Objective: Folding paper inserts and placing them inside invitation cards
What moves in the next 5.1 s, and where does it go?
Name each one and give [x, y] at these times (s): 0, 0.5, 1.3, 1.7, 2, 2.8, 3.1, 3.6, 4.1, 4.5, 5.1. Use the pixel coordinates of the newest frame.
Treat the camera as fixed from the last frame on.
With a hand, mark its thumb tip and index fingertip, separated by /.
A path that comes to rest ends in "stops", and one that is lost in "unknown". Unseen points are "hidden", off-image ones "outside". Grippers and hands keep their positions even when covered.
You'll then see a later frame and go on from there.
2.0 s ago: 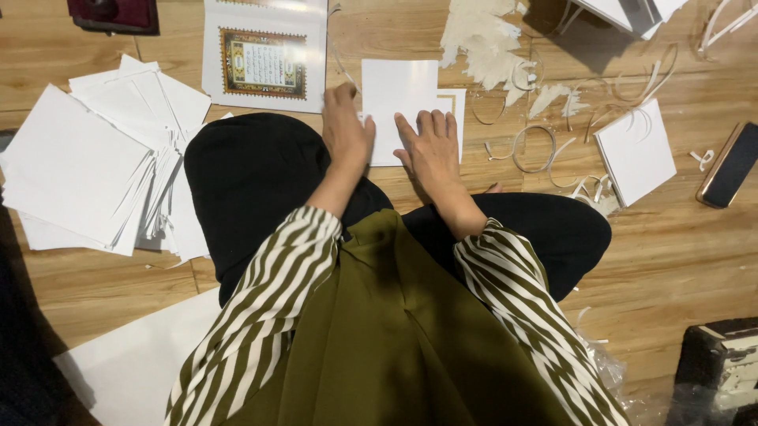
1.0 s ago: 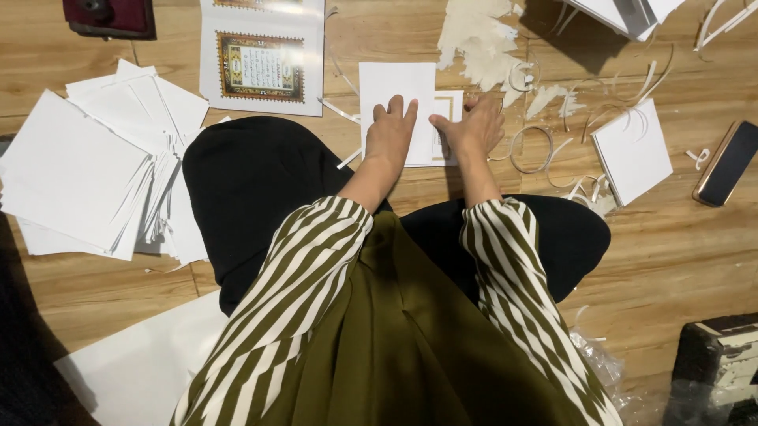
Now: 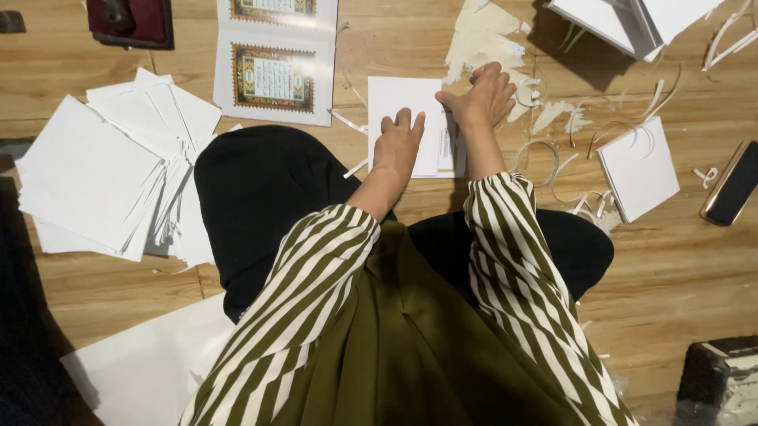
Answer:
folded white paper insert with ornate print: [404, 123] [403, 124] [408, 127] [413, 121] [422, 134] [425, 140] [425, 139] [424, 143] [424, 138] [418, 144] [434, 136]
left hand: [393, 145]/[417, 109] [391, 150]/[419, 114] [398, 160]/[394, 108] [381, 141]/[376, 135] [408, 153]/[402, 152] [416, 171]/[409, 156] [417, 169]/[409, 151] [415, 170]/[412, 157] [415, 171]/[408, 150] [405, 157]/[404, 145] [383, 145]/[390, 134]
right hand: [440, 94]/[476, 77] [440, 161]/[471, 135] [445, 171]/[460, 160] [432, 165]/[447, 159] [409, 175]/[423, 153] [415, 178]/[424, 150] [414, 180]/[423, 153] [415, 181]/[426, 152] [415, 182]/[422, 159] [435, 171]/[429, 167] [494, 153]/[491, 173]

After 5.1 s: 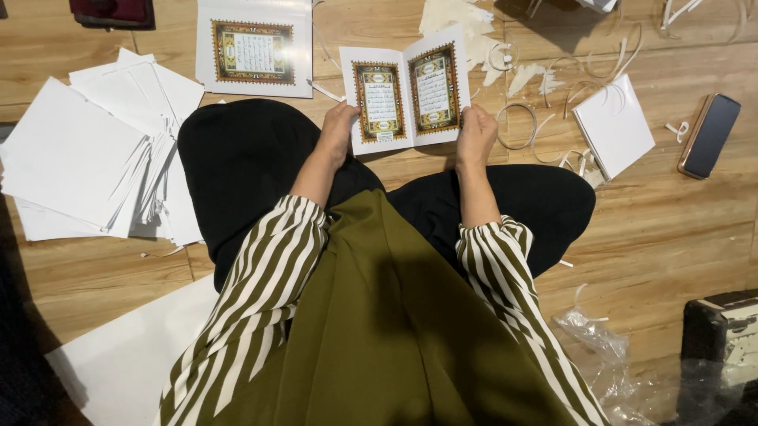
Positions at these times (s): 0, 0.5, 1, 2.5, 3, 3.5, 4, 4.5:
folded white paper insert with ornate print: [406, 97] [404, 93] [407, 138] [274, 42] [276, 41] [280, 43] [305, 54] [401, 129]
left hand: [359, 110]/[366, 101] [363, 106]/[375, 93] [405, 121]/[407, 121] [230, 54]/[247, 51] [231, 54]/[247, 53] [234, 56]/[250, 54] [257, 59]/[264, 54] [373, 107]/[372, 105]
right hand: [463, 108]/[462, 126] [438, 126]/[464, 75] [445, 119]/[437, 105] [360, 85]/[358, 85] [360, 74]/[358, 73] [356, 77]/[357, 78] [614, 94]/[616, 77] [452, 108]/[451, 114]

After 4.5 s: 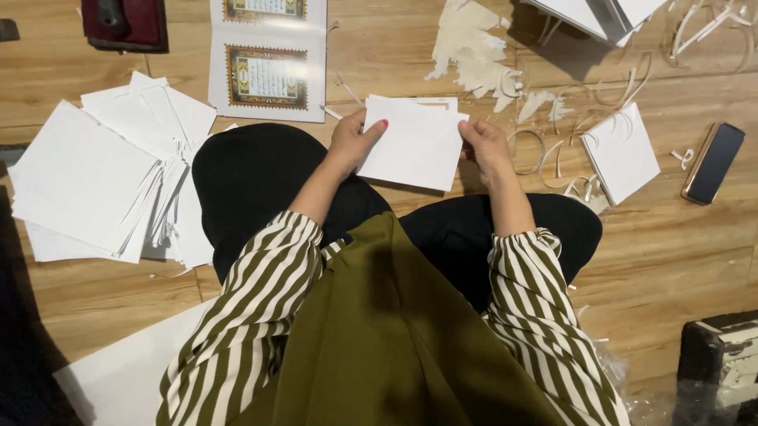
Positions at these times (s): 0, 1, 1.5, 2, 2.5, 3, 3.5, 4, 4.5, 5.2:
left hand: [384, 122]/[384, 119] [375, 124]/[371, 128] stops

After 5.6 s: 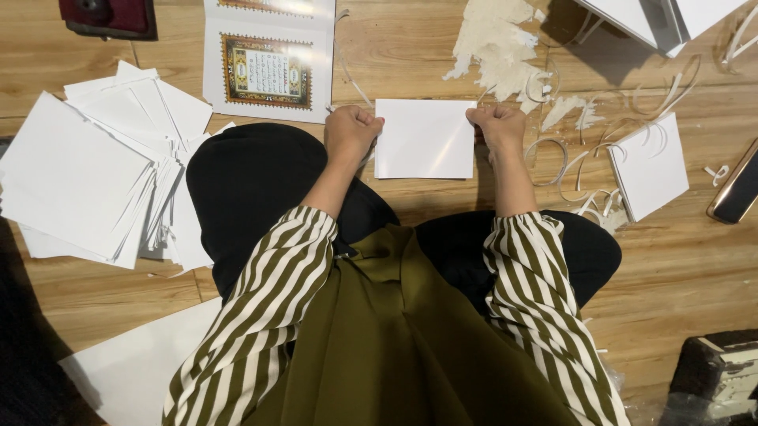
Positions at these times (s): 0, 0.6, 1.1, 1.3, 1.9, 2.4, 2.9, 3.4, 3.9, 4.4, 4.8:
folded white paper insert with ornate print: [425, 138] [440, 152] [445, 176] [456, 192] [459, 190] [594, 236] outside outside stops
gold-bordered invitation booklet: hidden hidden hidden hidden [433, 141] [495, 114] outside hidden hidden hidden hidden
white booklet: [649, 167] [649, 167] [649, 167] [649, 167] [649, 167] [649, 167] [649, 167] [649, 167] [636, 175] [567, 229] [525, 331]
left hand: [375, 123]/[371, 127] [421, 149]/[421, 98] [419, 169]/[395, 95] [412, 177]/[382, 101] [396, 152]/[379, 111] [376, 116]/[374, 98] [414, 144]/[407, 116] [416, 147]/[410, 120] [411, 145]/[406, 122] [575, 268]/[596, 246] [539, 387]/[558, 373]
right hand: [471, 114]/[477, 120] [452, 112]/[467, 99] [435, 135]/[477, 94] [455, 138]/[504, 105] [461, 151]/[485, 139] [575, 96]/[586, 87] outside [654, 115]/[701, 87] [652, 177]/[681, 172] [599, 250]/[622, 235] [568, 355]/[588, 345]

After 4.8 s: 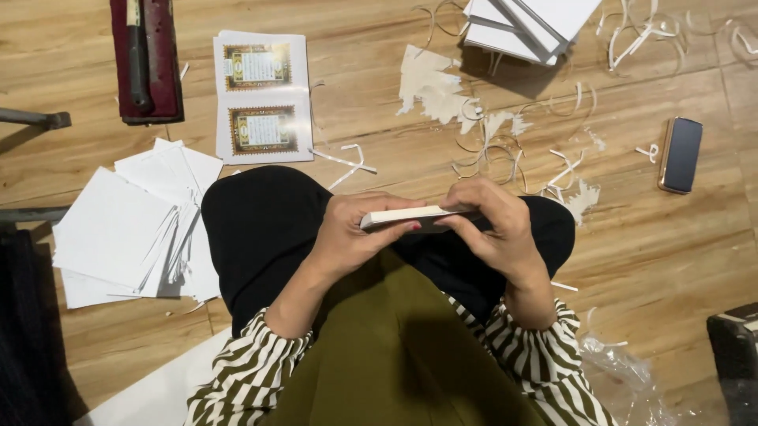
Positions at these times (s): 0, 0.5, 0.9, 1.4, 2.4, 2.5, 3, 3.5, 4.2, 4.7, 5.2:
folded white paper insert with ornate print: [553, 14] [553, 14] [553, 14] [553, 14] [531, 41] [533, 44] [581, 27] hidden hidden hidden hidden
white booklet: [417, 218] [419, 249] [413, 256] [386, 230] [377, 176] [377, 176] [377, 176] [377, 176] [377, 176] [375, 190] [381, 185]
stack of white booklets: [525, 28] [525, 28] [525, 28] [525, 28] [511, 20] [514, 16] [550, 4] outside outside stops
left hand: [414, 227]/[415, 208] [415, 262]/[419, 246] [409, 266]/[411, 249] [353, 208]/[348, 226] [364, 125]/[355, 100] [365, 123]/[356, 98] [367, 115]/[362, 88] [366, 112]/[360, 81] [369, 134]/[360, 107] [348, 190]/[326, 178] [354, 184]/[349, 176]
right hand: [439, 217]/[443, 202] [442, 247]/[448, 237] [441, 251]/[443, 245] [476, 208]/[557, 180] [461, 87]/[461, 83] [468, 77]/[468, 72] [572, 22]/[570, 14] unknown

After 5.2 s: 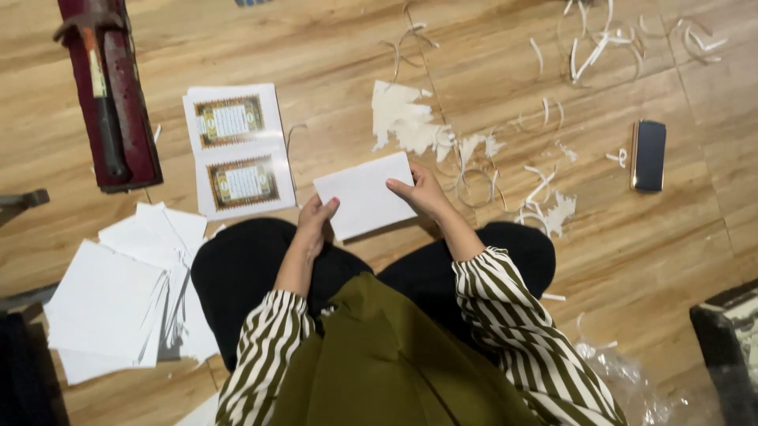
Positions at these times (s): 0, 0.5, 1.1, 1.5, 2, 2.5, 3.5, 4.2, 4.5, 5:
white booklet: [366, 195] [355, 210] [345, 212] [341, 201] [351, 207] [253, 207] [293, 145] [409, 147] [441, 153] [469, 96]
curled paper strip scraps: [474, 187] [499, 190] [539, 194] [583, 290] [583, 290] [583, 290] [583, 290] [583, 290] [583, 290] hidden
bent white paper strip: [330, 199] [330, 199] [330, 199] [330, 199] [330, 199] [330, 199] [383, 202] [407, 192] [418, 187] [418, 187]
left hand: [339, 198]/[334, 189] [326, 184]/[338, 180] [318, 190]/[327, 184] [312, 191]/[321, 182] [318, 197]/[327, 190] [256, 187]/[261, 172] [263, 164]/[258, 153] [373, 152]/[369, 140] [370, 161]/[356, 139] [371, 161]/[358, 135]
right hand: [388, 178]/[393, 167] [396, 25]/outside [518, 239]/[506, 213] [514, 173]/[514, 157] [377, 139]/[381, 105] [546, 209]/[553, 196] [394, 202]/[394, 202] [427, 167]/[425, 171] [453, 165]/[468, 173] [492, 103]/[497, 105]

